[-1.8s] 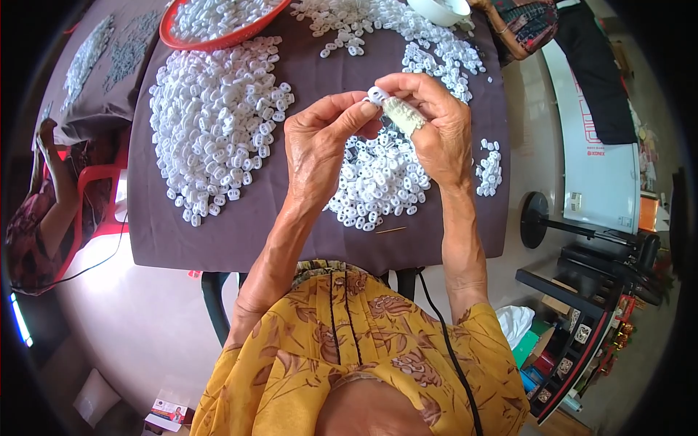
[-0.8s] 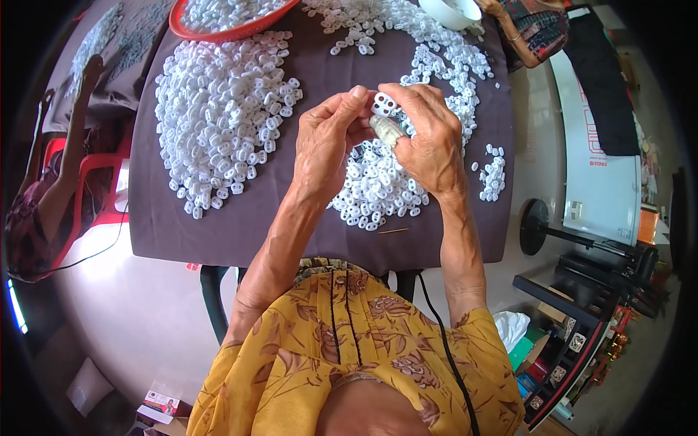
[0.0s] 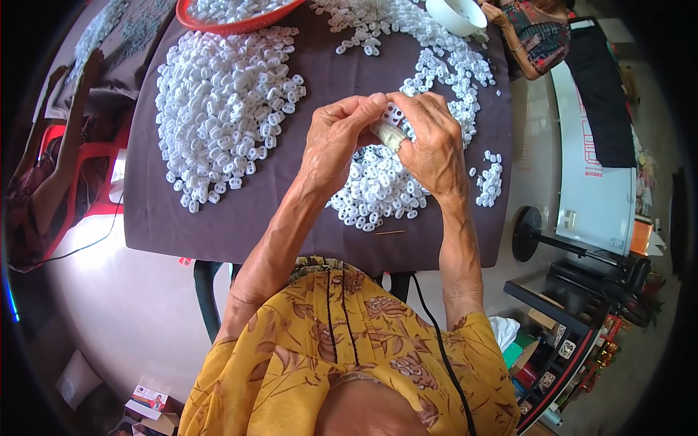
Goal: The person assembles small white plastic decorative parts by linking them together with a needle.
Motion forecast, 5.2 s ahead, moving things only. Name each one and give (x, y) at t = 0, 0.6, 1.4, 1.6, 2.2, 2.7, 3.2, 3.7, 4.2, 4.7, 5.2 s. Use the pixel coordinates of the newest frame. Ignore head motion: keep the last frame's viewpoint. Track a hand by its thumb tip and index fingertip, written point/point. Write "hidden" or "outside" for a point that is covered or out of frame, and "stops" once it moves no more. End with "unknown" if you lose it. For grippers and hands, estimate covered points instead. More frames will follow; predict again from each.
white oval plastic cord stopper: (393, 113) (391, 118) hidden hidden hidden hidden (321, 138) hidden hidden hidden hidden
left hand: (383, 101)/(391, 113) (386, 105)/(391, 115) (373, 116)/(378, 126) (375, 127)/(378, 134) (358, 169)/(362, 176) (346, 166)/(352, 172) (309, 135)/(320, 140) (219, 114)/(214, 110) (272, 124)/(269, 115) (366, 120)/(366, 122) (366, 112)/(366, 118)
right hand: (400, 128)/(394, 97) (405, 128)/(396, 106) (397, 136)/(386, 121) (397, 142)/(384, 128) (378, 179)/(374, 173) (364, 177)/(363, 170) (367, 147)/(364, 137) (396, 136)/(383, 126) (368, 128)/(369, 130) (377, 127)/(376, 120) (375, 119)/(373, 117)

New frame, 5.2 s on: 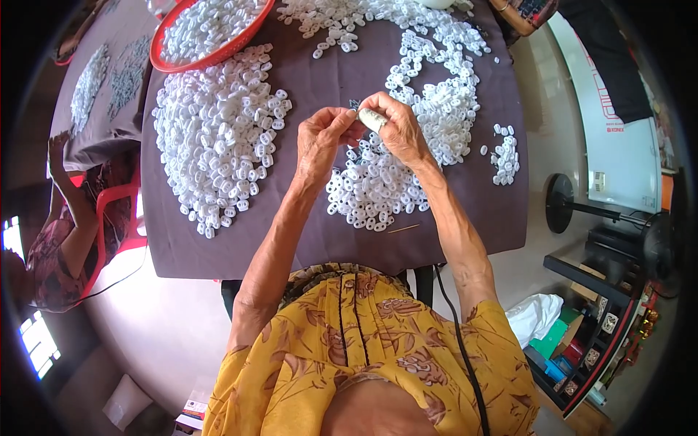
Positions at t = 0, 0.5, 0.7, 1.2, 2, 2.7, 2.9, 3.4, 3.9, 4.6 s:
small white two-hole plastic insert: hidden hidden hidden hidden hidden (352, 115) (347, 116) (346, 117) (342, 117) (339, 111)
small dark metal spring clip: (357, 113) (362, 113) (362, 112) (356, 105) (374, 111) (362, 112) (355, 113) (355, 113) (348, 113) (347, 103)
left hand: (351, 112)/(355, 117) (358, 116)/(361, 119) (356, 114)/(359, 116) (349, 102)/(354, 109) (348, 117)/(348, 109) (339, 115)/(345, 104) (335, 117)/(341, 105) (338, 119)/(341, 107) (336, 122)/(336, 108) (325, 110)/(331, 100)
right hand: (364, 116)/(362, 114) (369, 114)/(368, 114) (368, 113)/(367, 112) (362, 108)/(359, 100) (380, 117)/(376, 110) (375, 117)/(369, 109) (370, 118)/(363, 110) (371, 120)/(365, 106) (371, 122)/(357, 109) (369, 108)/(352, 90)

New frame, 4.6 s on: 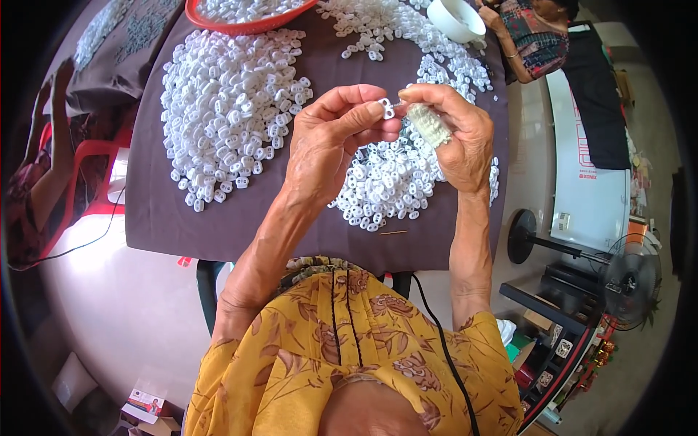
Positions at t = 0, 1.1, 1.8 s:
left hand: (376, 105)/(380, 98) (378, 115)/(382, 110) (384, 119)/(388, 121)
right hand: (415, 114)/(406, 94) (406, 122)/(395, 110) (411, 122)/(397, 107)

